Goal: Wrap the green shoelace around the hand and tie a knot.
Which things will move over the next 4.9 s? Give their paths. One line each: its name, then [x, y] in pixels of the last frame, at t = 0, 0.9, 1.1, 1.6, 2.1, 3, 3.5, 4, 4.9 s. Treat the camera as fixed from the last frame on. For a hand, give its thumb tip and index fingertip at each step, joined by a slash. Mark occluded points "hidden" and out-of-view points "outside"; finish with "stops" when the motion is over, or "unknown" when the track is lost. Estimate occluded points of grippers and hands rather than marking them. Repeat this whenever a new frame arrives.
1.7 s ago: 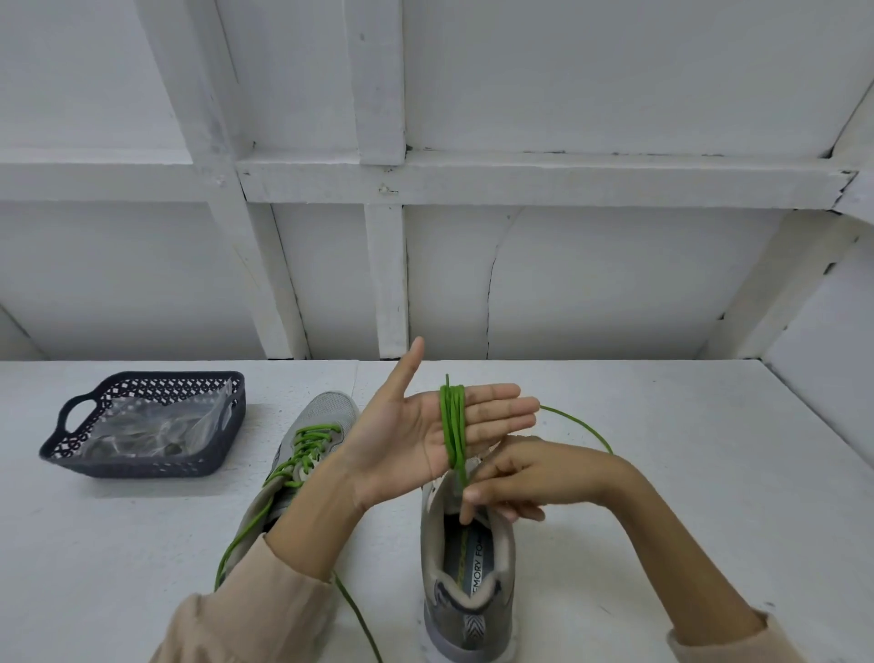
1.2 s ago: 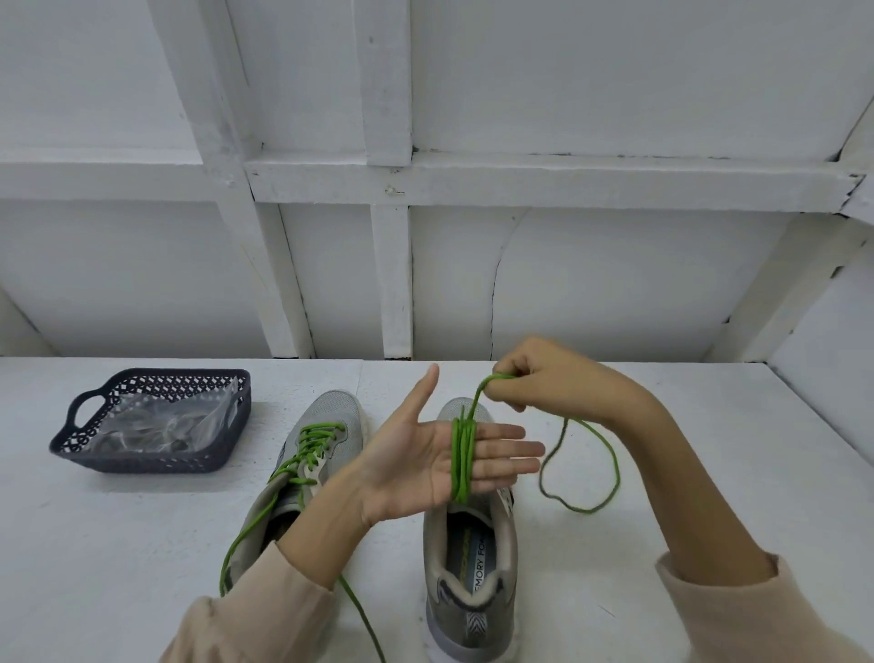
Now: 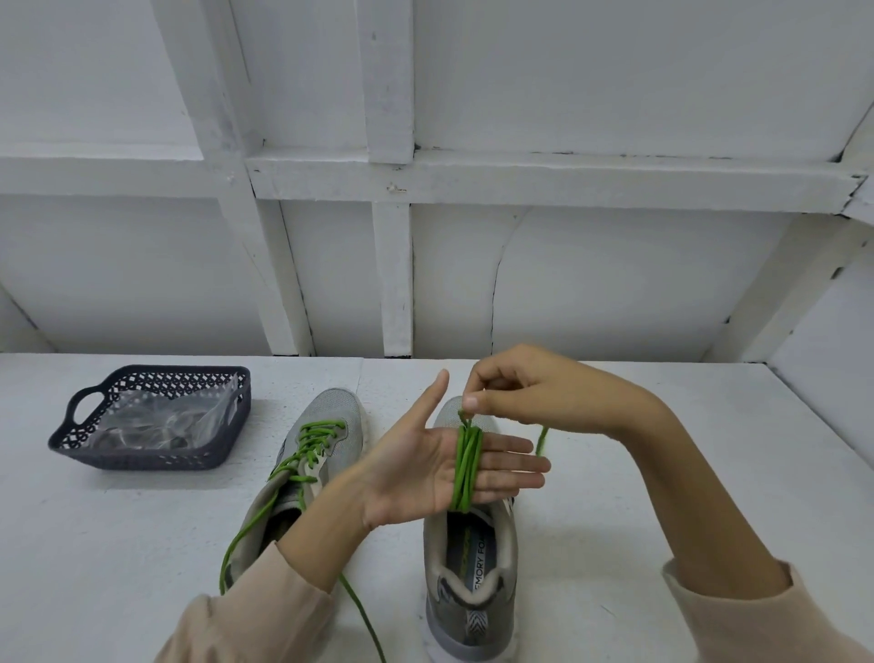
green shoelace: [467, 463] [469, 459] [466, 457] [447, 416] [458, 448] [439, 410] [448, 419] [443, 412] [452, 416]
left hand: [460, 371]/[531, 451] [461, 362]/[542, 445] [455, 361]/[530, 444] [425, 327]/[514, 387] [448, 356]/[523, 432] [442, 359]/[486, 343] [451, 370]/[493, 357] [452, 378]/[488, 365] [464, 378]/[503, 372]
right hand: [457, 399]/[466, 420] [473, 417]/[497, 433] [458, 391]/[473, 413] [456, 498]/[445, 518] [456, 396]/[469, 415] [471, 428]/[477, 429] [466, 414]/[467, 408] [451, 436]/[447, 412] [449, 435]/[451, 434]

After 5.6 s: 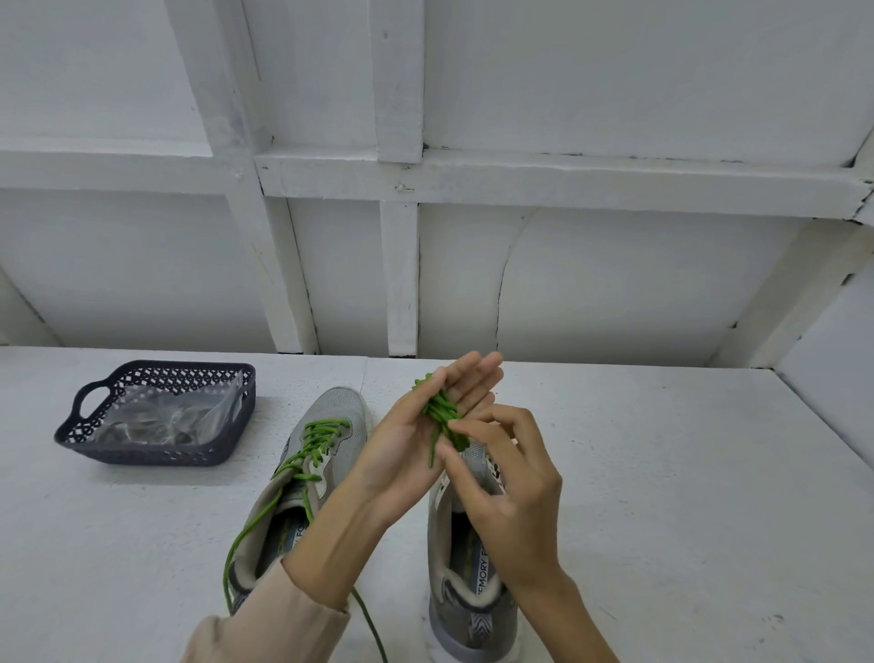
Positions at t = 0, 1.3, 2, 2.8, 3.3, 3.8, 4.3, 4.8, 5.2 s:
green shoelace: [441, 411] [484, 483] [461, 442] [469, 417] [502, 413] [586, 414] [682, 480] [674, 508] [670, 513]
left hand: [449, 372]/[488, 358] [514, 448]/[534, 480] [488, 408]/[495, 435] [471, 388]/[469, 419] [493, 382]/[488, 418] [573, 386]/[578, 414] [661, 464]/[648, 470] [641, 489]/[636, 477] [679, 474]/[650, 450]
right hand: [447, 437]/[455, 421] [492, 431]/[482, 436] [488, 398]/[480, 404] [484, 423]/[467, 418] [509, 427]/[488, 419] [600, 427]/[583, 423] [701, 488]/[711, 484] [685, 518]/[694, 520] [682, 465]/[694, 466]

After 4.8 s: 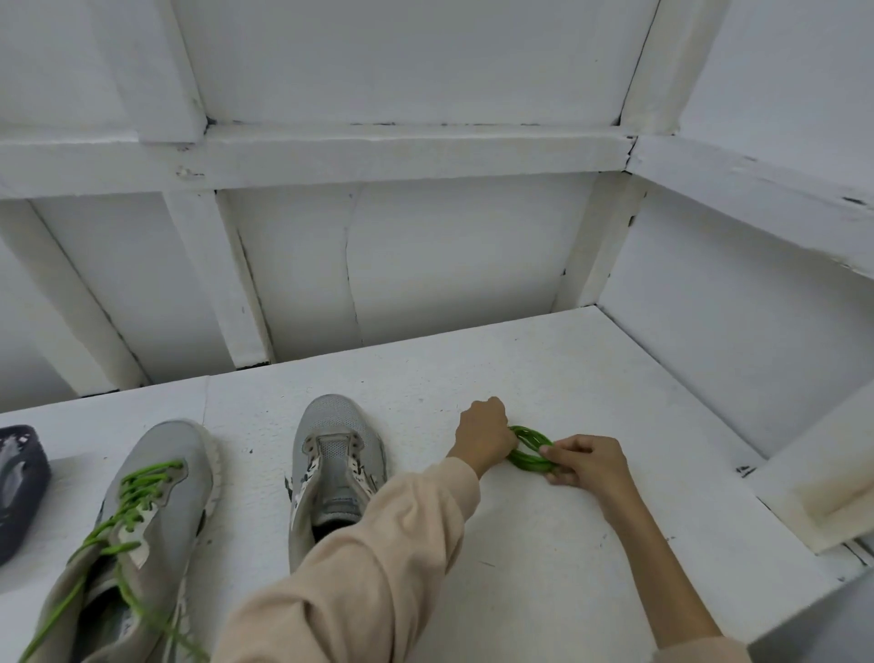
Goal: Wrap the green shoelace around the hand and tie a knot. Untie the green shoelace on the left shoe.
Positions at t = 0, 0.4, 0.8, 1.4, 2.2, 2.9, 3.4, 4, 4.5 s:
green shoelace: [139, 495] [139, 495] [139, 495] [143, 506] [217, 485] stops
gray sneaker with green lace: [120, 554] [120, 554] [120, 554] [115, 601] [187, 579] [153, 590] stops
gray sneaker without lace: [335, 492] [335, 492] [335, 492] [335, 492] [335, 492] [336, 542] [374, 525] [397, 509] [410, 490]
left hand: [504, 438]/[500, 428] [526, 419]/[503, 402] [221, 392]/[234, 392] [117, 575]/[112, 547] [194, 549]/[197, 525] [334, 492]/[308, 431] [348, 497]/[343, 432] [298, 472]/[319, 430] [183, 535]/[193, 529]
right hand: [540, 454]/[548, 453] [529, 409]/[540, 407] [306, 415]/[303, 410] [120, 579]/[159, 524] [254, 522]/[248, 516] [342, 463]/[357, 427] [360, 466]/[359, 434] [356, 437]/[353, 403] [229, 513]/[232, 512]

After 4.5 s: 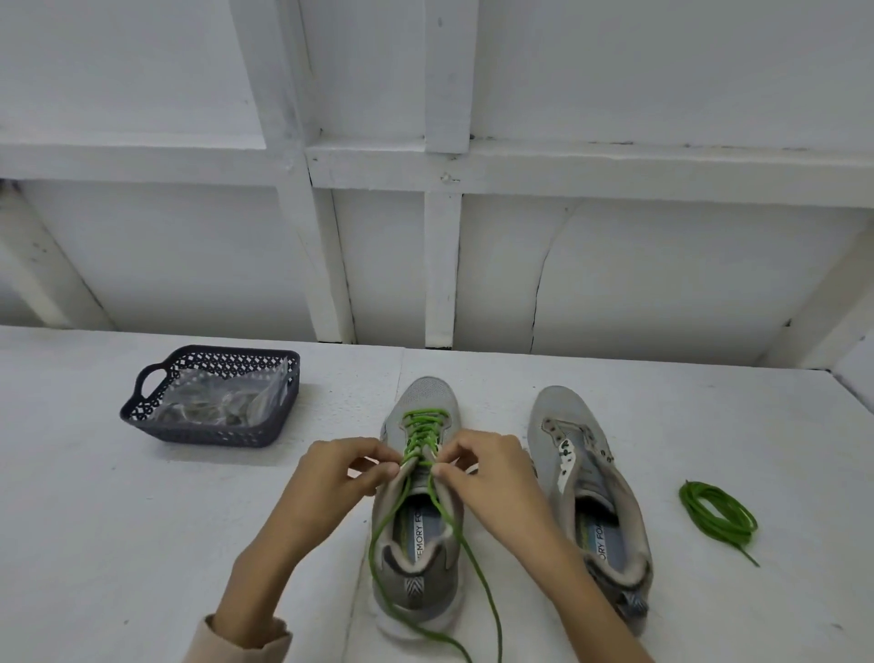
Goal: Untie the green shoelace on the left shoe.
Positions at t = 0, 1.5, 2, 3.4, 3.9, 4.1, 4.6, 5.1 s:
left hand: [394, 467]/[403, 466] [377, 439]/[378, 453] [393, 451]/[396, 464] [371, 440]/[374, 450] [387, 445]/[394, 452] [379, 445]/[381, 456] [381, 438]/[385, 445] [389, 466]/[395, 462]
right hand: [434, 463]/[435, 463] [464, 445]/[460, 450] [452, 450]/[454, 453] [472, 435]/[471, 442] [462, 441]/[461, 444] [455, 445]/[459, 451] [469, 438]/[466, 441] [455, 481]/[443, 457]

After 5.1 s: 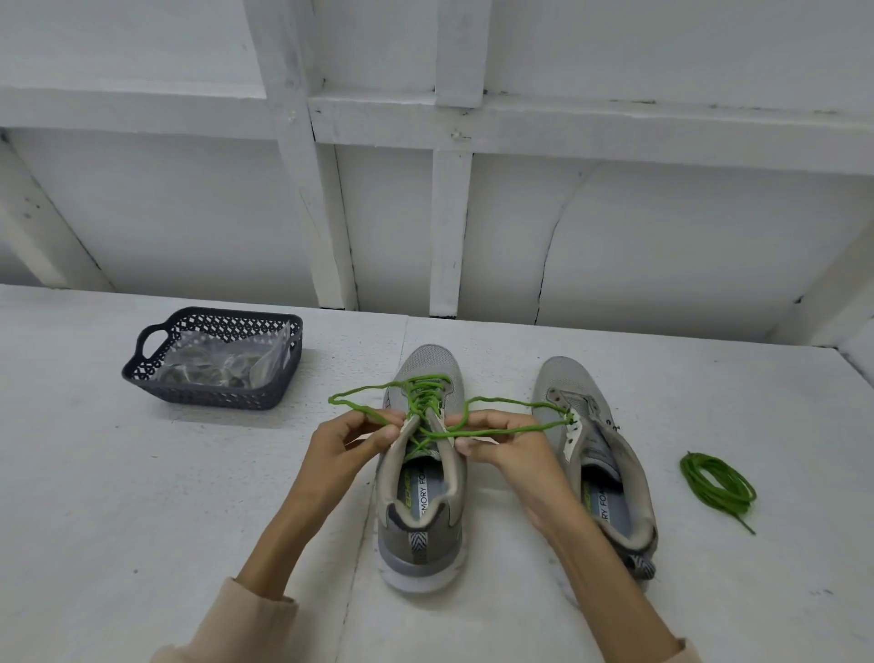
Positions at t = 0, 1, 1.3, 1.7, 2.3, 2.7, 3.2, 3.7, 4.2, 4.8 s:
left hand: [393, 430]/[398, 426] [356, 396]/[363, 411] [395, 409]/[396, 419] [416, 411]/[408, 420] [406, 402]/[402, 412] [404, 398]/[398, 408] [385, 394]/[391, 407] [412, 411]/[404, 427] [375, 394]/[378, 408] [402, 407]/[397, 420]
right hand: [458, 446]/[447, 422] [485, 390]/[481, 394] [457, 417]/[468, 406] [435, 411]/[438, 415] [440, 411]/[442, 414] [445, 412]/[446, 412] [461, 395]/[455, 404] [440, 413]/[444, 418] [466, 396]/[464, 405] [444, 416]/[442, 413]

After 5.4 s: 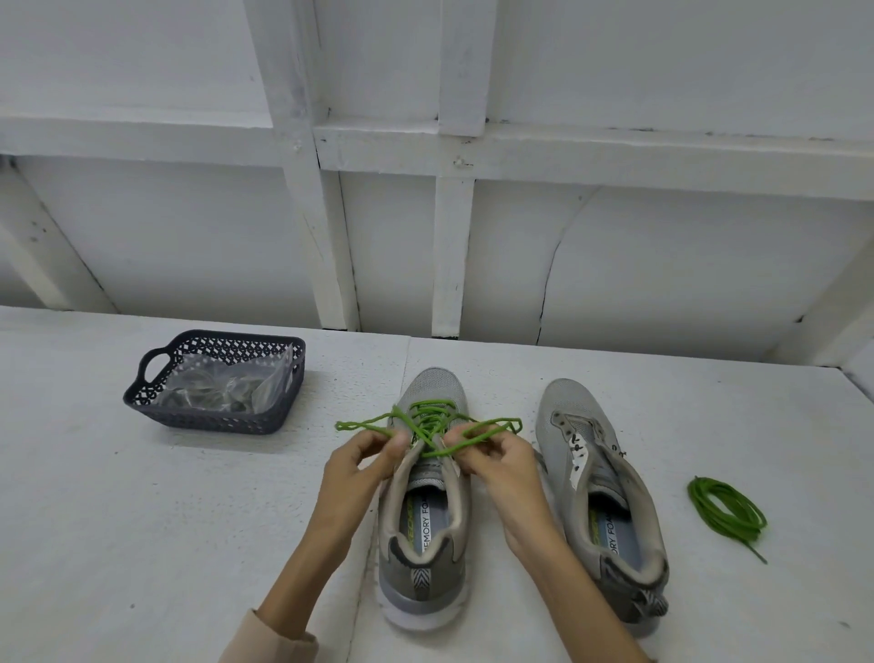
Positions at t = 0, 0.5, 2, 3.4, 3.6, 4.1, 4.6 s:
left hand: [405, 433]/[407, 441] [408, 438]/[411, 436] [358, 416]/[365, 427] [420, 427]/[414, 438] [415, 421]/[411, 431] [417, 418]/[414, 436] [412, 424]/[413, 434]
right hand: [450, 434]/[451, 432] [443, 438]/[443, 441] [490, 413]/[477, 434] [442, 430]/[444, 439] [443, 422]/[442, 433] [442, 421]/[440, 434] [442, 428]/[438, 432]

